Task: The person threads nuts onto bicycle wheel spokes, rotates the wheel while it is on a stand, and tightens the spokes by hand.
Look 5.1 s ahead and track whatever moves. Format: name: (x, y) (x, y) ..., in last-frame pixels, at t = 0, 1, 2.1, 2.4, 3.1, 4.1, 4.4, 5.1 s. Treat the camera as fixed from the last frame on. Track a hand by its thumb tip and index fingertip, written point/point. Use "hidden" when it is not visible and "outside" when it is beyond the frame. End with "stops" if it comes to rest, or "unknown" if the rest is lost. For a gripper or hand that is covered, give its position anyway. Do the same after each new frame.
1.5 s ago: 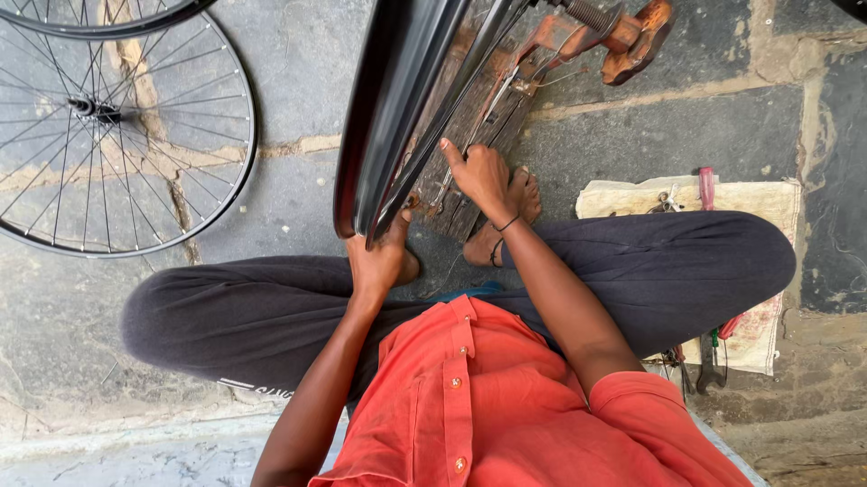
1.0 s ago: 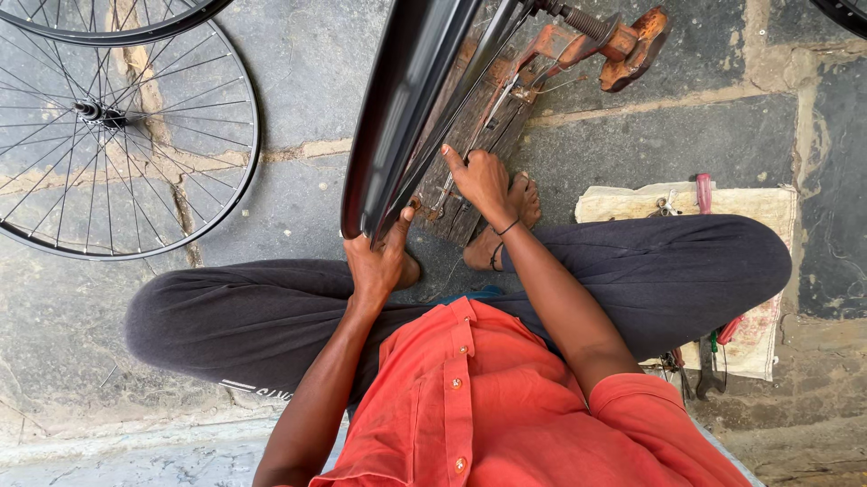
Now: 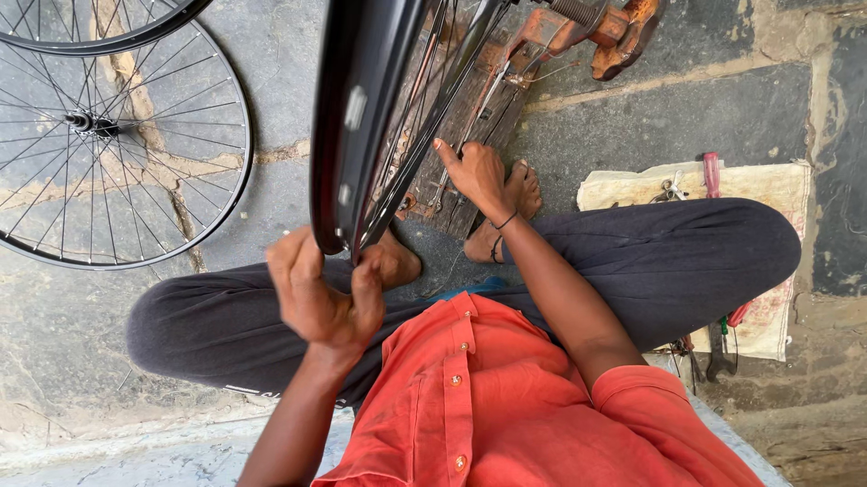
black spoked bicycle wheel: (396, 95) (407, 89) outside outside outside outside outside outside
small round metal spoke wrench: hidden (434, 190) (355, 124) (351, 89) (390, 183) (381, 197) (388, 163) (403, 149)
left hand: (374, 250)/(329, 227) (352, 253)/(347, 234) (295, 153)/(311, 127) (291, 152)/(287, 126) (342, 220)/(333, 170) (332, 210)/(349, 192) (341, 207)/(332, 197) (350, 168)/(303, 118)
right hand: (437, 145)/(468, 173) (437, 201)/(444, 183) (329, 172)/(342, 50) (383, 126)/(362, 97) (397, 204)/(402, 146) (368, 220)/(364, 130) (383, 192)/(380, 137) (375, 177)/(424, 118)

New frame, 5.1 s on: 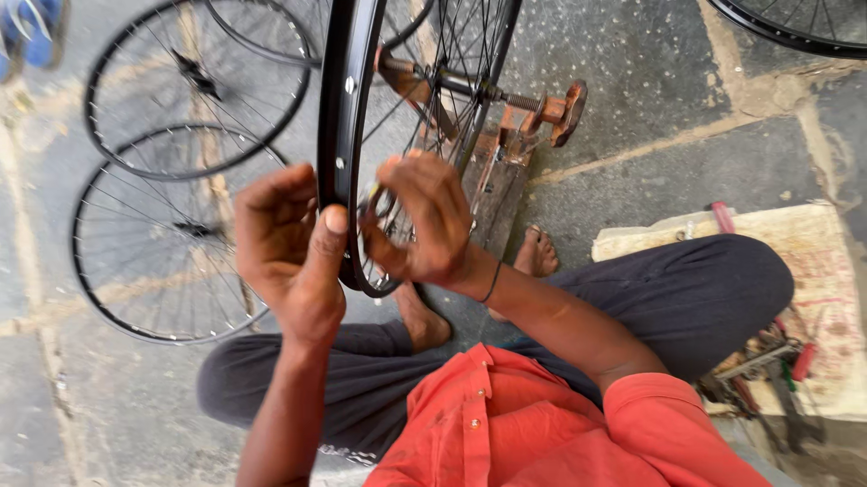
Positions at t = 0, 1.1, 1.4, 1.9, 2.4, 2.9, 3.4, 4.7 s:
black spoked bicycle wheel: (417, 101) (457, 144) (464, 143) (456, 155) (447, 162) (444, 159) (363, 163) (433, 167)
small round metal spoke wrench: (377, 198) (471, 249) (463, 219) stops
left hand: (334, 205)/(312, 182) (424, 213)/(421, 209) (426, 212)/(421, 215) (367, 219)/(380, 220) (434, 273)/(400, 247) (427, 267)/(418, 258) (351, 274)/(298, 243) (421, 269)/(412, 264)
right hand: (363, 219)/(384, 176) (471, 256)/(477, 252) (460, 229)/(467, 222) stops

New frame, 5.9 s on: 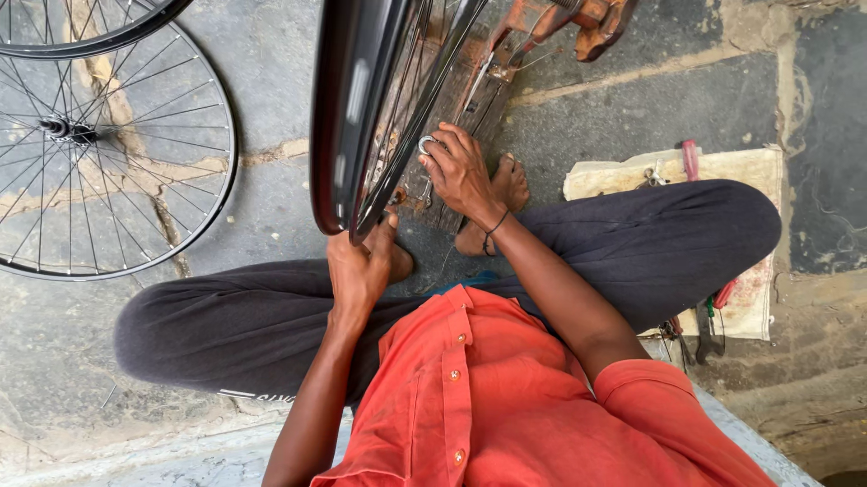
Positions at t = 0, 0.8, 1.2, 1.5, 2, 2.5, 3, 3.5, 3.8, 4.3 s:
black spoked bicycle wheel: (390, 92) (417, 68) outside outside outside outside outside outside outside outside
small round metal spoke wrench: (427, 145) (407, 194) (387, 107) (385, 107) (381, 107) (378, 108) (520, 121) (579, 127) (545, 166) (538, 176)
left hand: (394, 222)/(383, 209) (369, 247)/(327, 204) (391, 186)/(324, 116) (402, 145)/(334, 57) (374, 150)/(296, 68) (401, 171)/(347, 115) (441, 168)/(396, 102) (293, 239)/(343, 192) (408, 126)/(399, 146) (428, 132)/(405, 153)
right hand: (424, 158)/(427, 147) (407, 206)/(412, 175) (398, 164)/(353, 77) (378, 123)/(417, 83) (335, 88)/(357, 62) (367, 151)/(356, 74) (416, 136)/(456, 78) (573, 155)/(571, 143) (546, 170)/(536, 172) (530, 174)/(525, 178)

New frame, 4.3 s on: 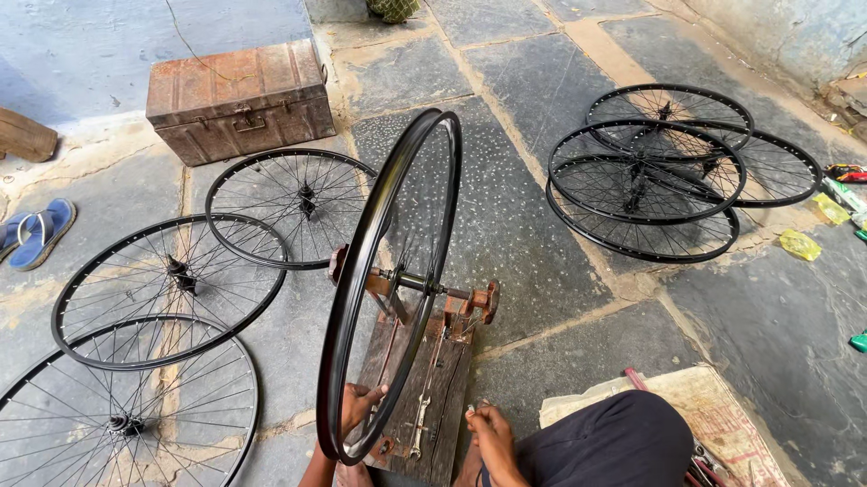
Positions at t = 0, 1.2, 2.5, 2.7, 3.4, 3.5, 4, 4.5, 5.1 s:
black spoked bicycle wheel: (393, 281) (404, 289) (391, 316) (388, 309) (381, 312) (381, 312) (379, 281) (385, 282) (393, 281)
small round metal spoke wrench: (475, 409) (345, 450) (358, 443) (354, 447) (377, 388) (370, 388) (356, 322) (355, 329) (368, 320)
left hand: (389, 388)/(373, 408) (360, 387)/(353, 397) (353, 398)/(347, 400) (350, 396)/(347, 390) (301, 417)/(280, 395) (305, 407)/(286, 386) (322, 331)/(317, 325) (335, 332)/(332, 328) (324, 328)/(337, 319)
right hand: (468, 407)/(466, 412) (330, 446)/(347, 444) (349, 444)/(361, 440) (344, 444)/(355, 437) (378, 409)/(389, 384) (364, 411)/(373, 380) (362, 341)/(343, 302) (339, 324)/(352, 312) (369, 333)/(361, 291)

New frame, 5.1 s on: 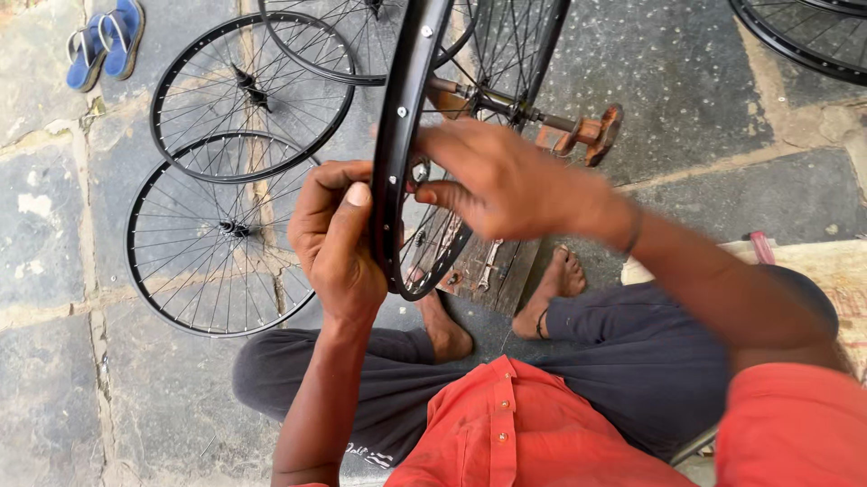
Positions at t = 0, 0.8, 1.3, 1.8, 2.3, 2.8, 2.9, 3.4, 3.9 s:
black spoked bicycle wheel: (467, 106) (444, 110) (442, 107) (439, 106) (443, 109) (446, 112) (448, 112) (450, 119) (501, 137)
small round metal spoke wrench: (417, 172) (393, 187) (383, 179) (386, 179) (389, 178) (392, 181) (396, 183) (408, 132) (568, 246)
left hand: (355, 184)/(374, 170) (355, 195)/(358, 196) (352, 193)/(345, 195) (351, 192)/(355, 216) (356, 191)/(351, 177) (361, 191)/(330, 149) (362, 188)/(350, 161) (371, 155)/(330, 130) (427, 214)/(427, 209)
right hand: (420, 190)/(404, 130) (401, 198)/(407, 166) (384, 214)/(397, 148) (382, 176)/(364, 175) (403, 190)/(400, 166) (383, 216)/(397, 163) (385, 209)/(391, 153) (407, 157)/(410, 134) (563, 250)/(569, 253)

